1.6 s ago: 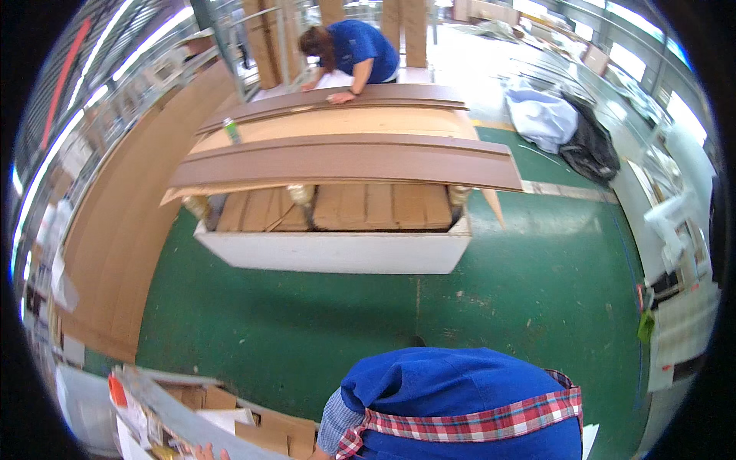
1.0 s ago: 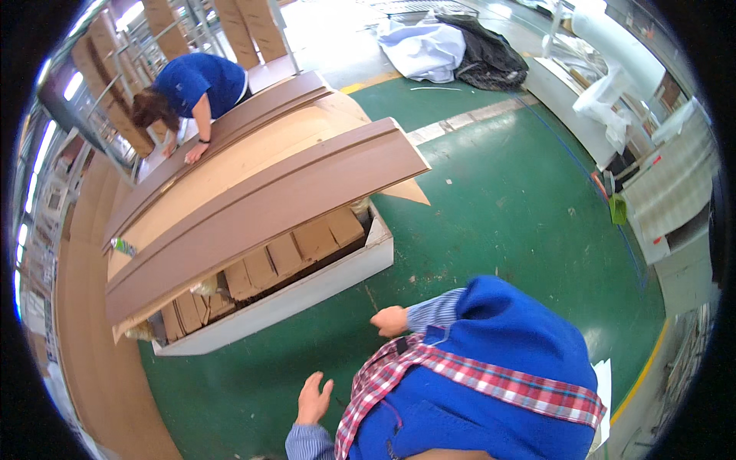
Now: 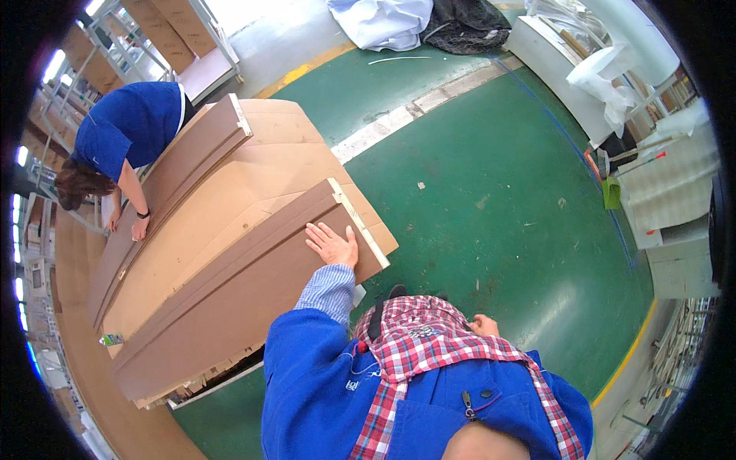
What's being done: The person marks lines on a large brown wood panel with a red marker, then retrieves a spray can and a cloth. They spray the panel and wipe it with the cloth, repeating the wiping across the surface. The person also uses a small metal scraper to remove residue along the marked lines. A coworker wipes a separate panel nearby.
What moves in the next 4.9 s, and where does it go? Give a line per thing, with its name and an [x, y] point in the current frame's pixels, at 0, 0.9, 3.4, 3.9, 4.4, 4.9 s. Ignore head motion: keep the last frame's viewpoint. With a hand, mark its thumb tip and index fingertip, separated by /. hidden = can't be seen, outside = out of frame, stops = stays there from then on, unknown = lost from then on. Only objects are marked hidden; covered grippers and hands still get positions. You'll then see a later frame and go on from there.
orange air blow gun with hose: hidden hidden hidden [635, 11] outside hidden
left hand: [345, 232]/[316, 224] [497, 159]/[482, 149] [525, 128]/[521, 134] [535, 115]/[531, 120] [564, 68]/[556, 68] [600, 28]/[594, 22]
right hand: [470, 322]/[473, 316] [526, 222]/[526, 220] unknown

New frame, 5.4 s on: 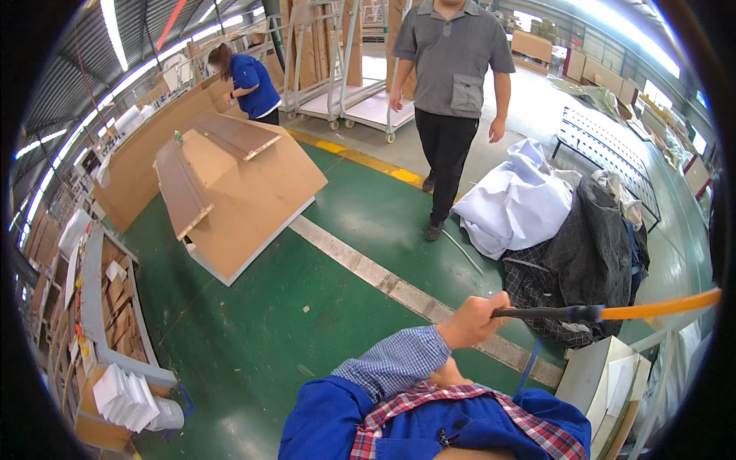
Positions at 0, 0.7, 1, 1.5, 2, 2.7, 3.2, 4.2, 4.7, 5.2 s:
orange air blow gun with hose: hidden hidden [453, 311] [408, 296] [292, 237] [241, 192] [247, 175] [185, 185] [190, 162] [202, 159]
left hand: [508, 316]/[504, 310] [526, 274]/[517, 277] [505, 293]/[498, 296] [463, 279]/[453, 280] [340, 230]/[332, 237] [264, 176]/[257, 180] [259, 172]/[255, 166] [190, 183]/[188, 177] [197, 166]/[192, 159] [199, 166]/[196, 157]
right hand: [423, 362]/[434, 341] [478, 291]/[496, 271] [457, 299]/[456, 282] [396, 294]/[411, 287] [312, 238]/[300, 238] [250, 205]/[251, 209] [250, 182]/[255, 187] [189, 185]/[191, 187] [192, 169]/[192, 169] [207, 167]/[207, 167]

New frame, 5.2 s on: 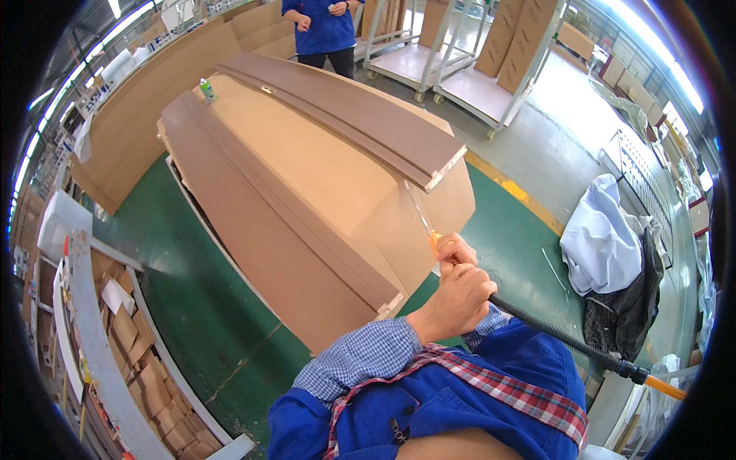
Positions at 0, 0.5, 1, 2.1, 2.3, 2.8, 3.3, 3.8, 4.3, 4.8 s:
green spray can: [207, 90] [207, 90] [207, 90] [207, 90] [207, 90] [207, 90] [207, 90] [207, 90] [229, 91] [197, 95]
orange air blow gun with hose: [438, 245] [287, 342] [183, 333] [157, 182] [150, 168] [155, 140] [178, 106] [218, 93] [214, 80] [209, 69]
left hand: [482, 299]/[494, 288] [379, 399]/[375, 399] [243, 382]/[238, 393] [155, 195]/[152, 184] [148, 176]/[146, 165] [157, 146]/[159, 138] [167, 119]/[169, 109] [213, 92]/[214, 84] [229, 99]/[231, 88] [201, 100]/[201, 92]
right hand: [435, 254]/[441, 258] [299, 359]/[296, 358] [194, 371]/[196, 360] [160, 187]/[166, 191] [154, 172]/[158, 175] [155, 140]/[158, 145] [181, 111]/[181, 113] [220, 87]/[219, 86] [219, 74]/[218, 72] [211, 63]/[211, 62]

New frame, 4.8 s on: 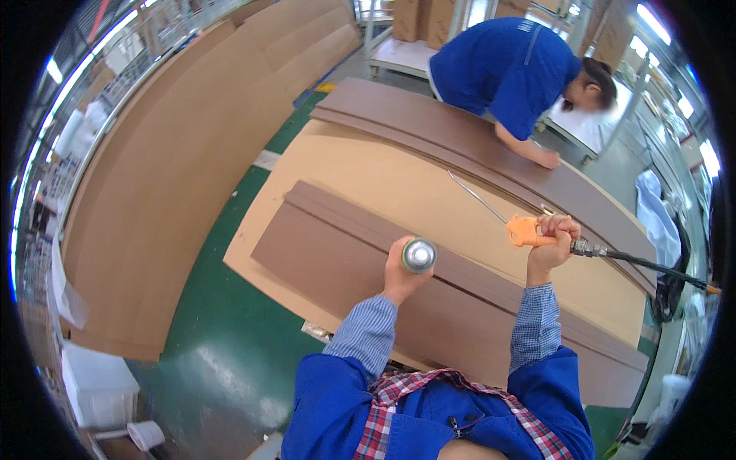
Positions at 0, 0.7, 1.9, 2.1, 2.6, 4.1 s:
green spray can: [417, 256] [339, 287] [330, 265] [330, 262] [325, 255] [489, 315]
orange air blow gun with hose: [528, 231] [369, 239] [478, 259] [535, 295] [584, 373] outside
left hand: [430, 264]/[414, 241] [354, 289]/[327, 274] [351, 273]/[330, 258] [350, 270]/[329, 255] [347, 265]/[322, 250] [493, 336]/[488, 314]
right hand: [558, 229]/[561, 229] [398, 210]/[400, 209] [471, 257]/[469, 264] [542, 293]/[540, 294] [605, 387]/[607, 388] outside

